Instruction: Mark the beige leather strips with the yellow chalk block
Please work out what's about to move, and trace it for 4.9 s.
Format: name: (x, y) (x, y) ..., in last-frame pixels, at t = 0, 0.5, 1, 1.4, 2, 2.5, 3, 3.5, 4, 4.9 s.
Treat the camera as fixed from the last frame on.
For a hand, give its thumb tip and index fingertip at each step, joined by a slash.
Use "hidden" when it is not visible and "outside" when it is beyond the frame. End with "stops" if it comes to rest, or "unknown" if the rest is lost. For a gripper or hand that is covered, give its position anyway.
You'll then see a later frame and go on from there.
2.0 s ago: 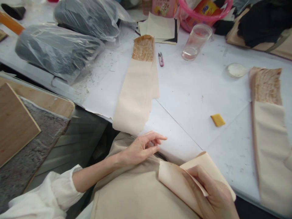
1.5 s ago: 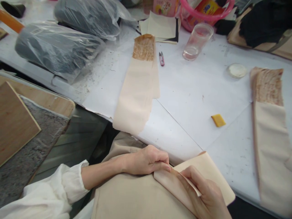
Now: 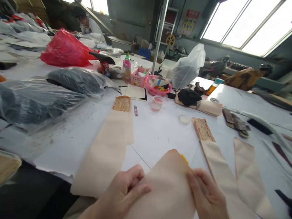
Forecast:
beige leather strip: (167, 189) (154, 190) (154, 193) (156, 192) (152, 197) (152, 200) stops
yellow chalk block: (184, 159) (184, 159) (180, 157) (182, 164) (174, 164) (167, 161) (171, 154) (170, 154) (169, 154) (161, 150)
left hand: (149, 183)/(139, 188) (151, 169)/(156, 168) (161, 178)/(161, 163) (162, 179)/(162, 163) (162, 179)/(162, 161) (162, 179)/(162, 161) (162, 179)/(161, 162) (162, 180)/(161, 162) stops
right hand: (181, 170)/(180, 179) (168, 164)/(168, 164) (179, 155)/(181, 153) (178, 159)/(180, 155) (169, 162)/(171, 157) (164, 159)/(166, 161) (164, 152)/(166, 153) (163, 151)/(165, 153) (162, 151)/(164, 152) (159, 148)/(160, 150)

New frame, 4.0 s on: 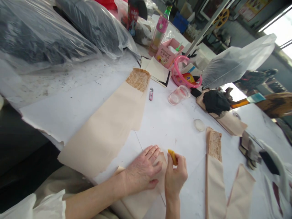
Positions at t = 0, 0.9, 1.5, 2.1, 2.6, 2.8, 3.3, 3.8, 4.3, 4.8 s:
yellow chalk block: (172, 156) (165, 149) (169, 149) (169, 153) (168, 148) (161, 156) (166, 161) (165, 162) (166, 161) (172, 160)
right hand: (169, 153)/(168, 154) (165, 147)/(164, 150) (167, 148)/(167, 150) (167, 150)/(166, 151) (167, 147)/(166, 148) (162, 153)/(162, 155) (166, 158)/(165, 159) (166, 158)/(164, 160) (167, 157)/(166, 159) (171, 158)/(170, 160)

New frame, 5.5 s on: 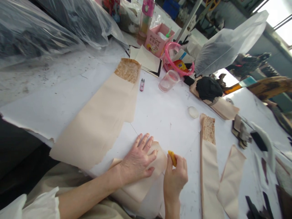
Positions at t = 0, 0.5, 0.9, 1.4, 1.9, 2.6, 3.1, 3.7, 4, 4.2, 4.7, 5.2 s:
beige leather strip: (142, 184) (140, 186) (141, 187) (141, 186) (142, 187) (141, 186) (142, 186) (144, 179) (147, 178) (150, 178) (152, 179) (152, 180)
yellow chalk block: (172, 158) (162, 160) (168, 165) (173, 165) (183, 171) (175, 170) (188, 176) (174, 165) (181, 164) (179, 157) (178, 151) (177, 154)
left hand: (154, 169)/(157, 152) (154, 170)/(156, 152) (154, 170)/(157, 153) (154, 170)/(157, 153) (154, 171)/(157, 154) (154, 171)/(157, 154) (154, 172)/(157, 155) (150, 158)/(156, 146) (158, 152)/(154, 155) (156, 152)/(152, 156) (157, 155)/(150, 159) (156, 155)/(150, 160)
right hand: (169, 153)/(168, 155) (167, 158)/(166, 160) (170, 161)/(169, 164) (172, 165)/(171, 166) (179, 166)/(178, 167) (175, 168)/(174, 171) (183, 170)/(185, 172) (174, 166)/(174, 163) (181, 163)/(184, 157) (180, 157)/(180, 151) (184, 157)/(180, 151) (185, 160)/(185, 156)

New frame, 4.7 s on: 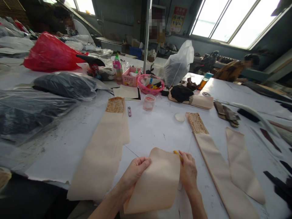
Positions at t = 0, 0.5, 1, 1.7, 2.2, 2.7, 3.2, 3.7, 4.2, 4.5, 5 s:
beige leather strip: (155, 182) (156, 184) (155, 188) (148, 200) (146, 215) outside outside outside outside outside outside
left hand: (152, 159)/(151, 167) (152, 160)/(151, 169) (152, 161)/(149, 171) (146, 162)/(145, 153) (151, 182)/(146, 192) (140, 176)/(140, 176) (146, 189)/(145, 184) outside outside outside outside
right hand: (180, 155)/(179, 152) (182, 157)/(184, 155) (168, 165)/(166, 164) (162, 177)/(161, 186) (160, 189)/(166, 208) (162, 200)/outside (157, 205)/outside outside outside outside outside

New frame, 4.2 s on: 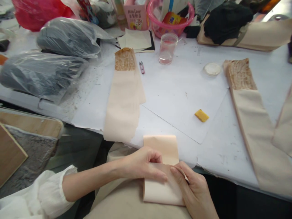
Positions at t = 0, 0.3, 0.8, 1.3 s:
beige leather strip: (162, 181) (168, 178) (188, 171) (188, 175)
left hand: (167, 179)/(158, 171) (160, 174)/(160, 166) (195, 213)/(193, 216) (194, 217)/outside
right hand: (173, 169)/(173, 183) (181, 172)/(181, 182) (206, 173)/(213, 176) (209, 172)/(217, 173)

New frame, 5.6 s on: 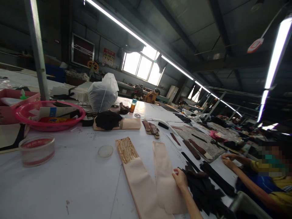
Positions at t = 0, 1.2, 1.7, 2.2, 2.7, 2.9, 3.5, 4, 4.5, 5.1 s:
beige leather strip: (167, 178) outside hidden hidden hidden hidden hidden hidden hidden hidden
right hand: (172, 171)/(173, 169) outside unknown

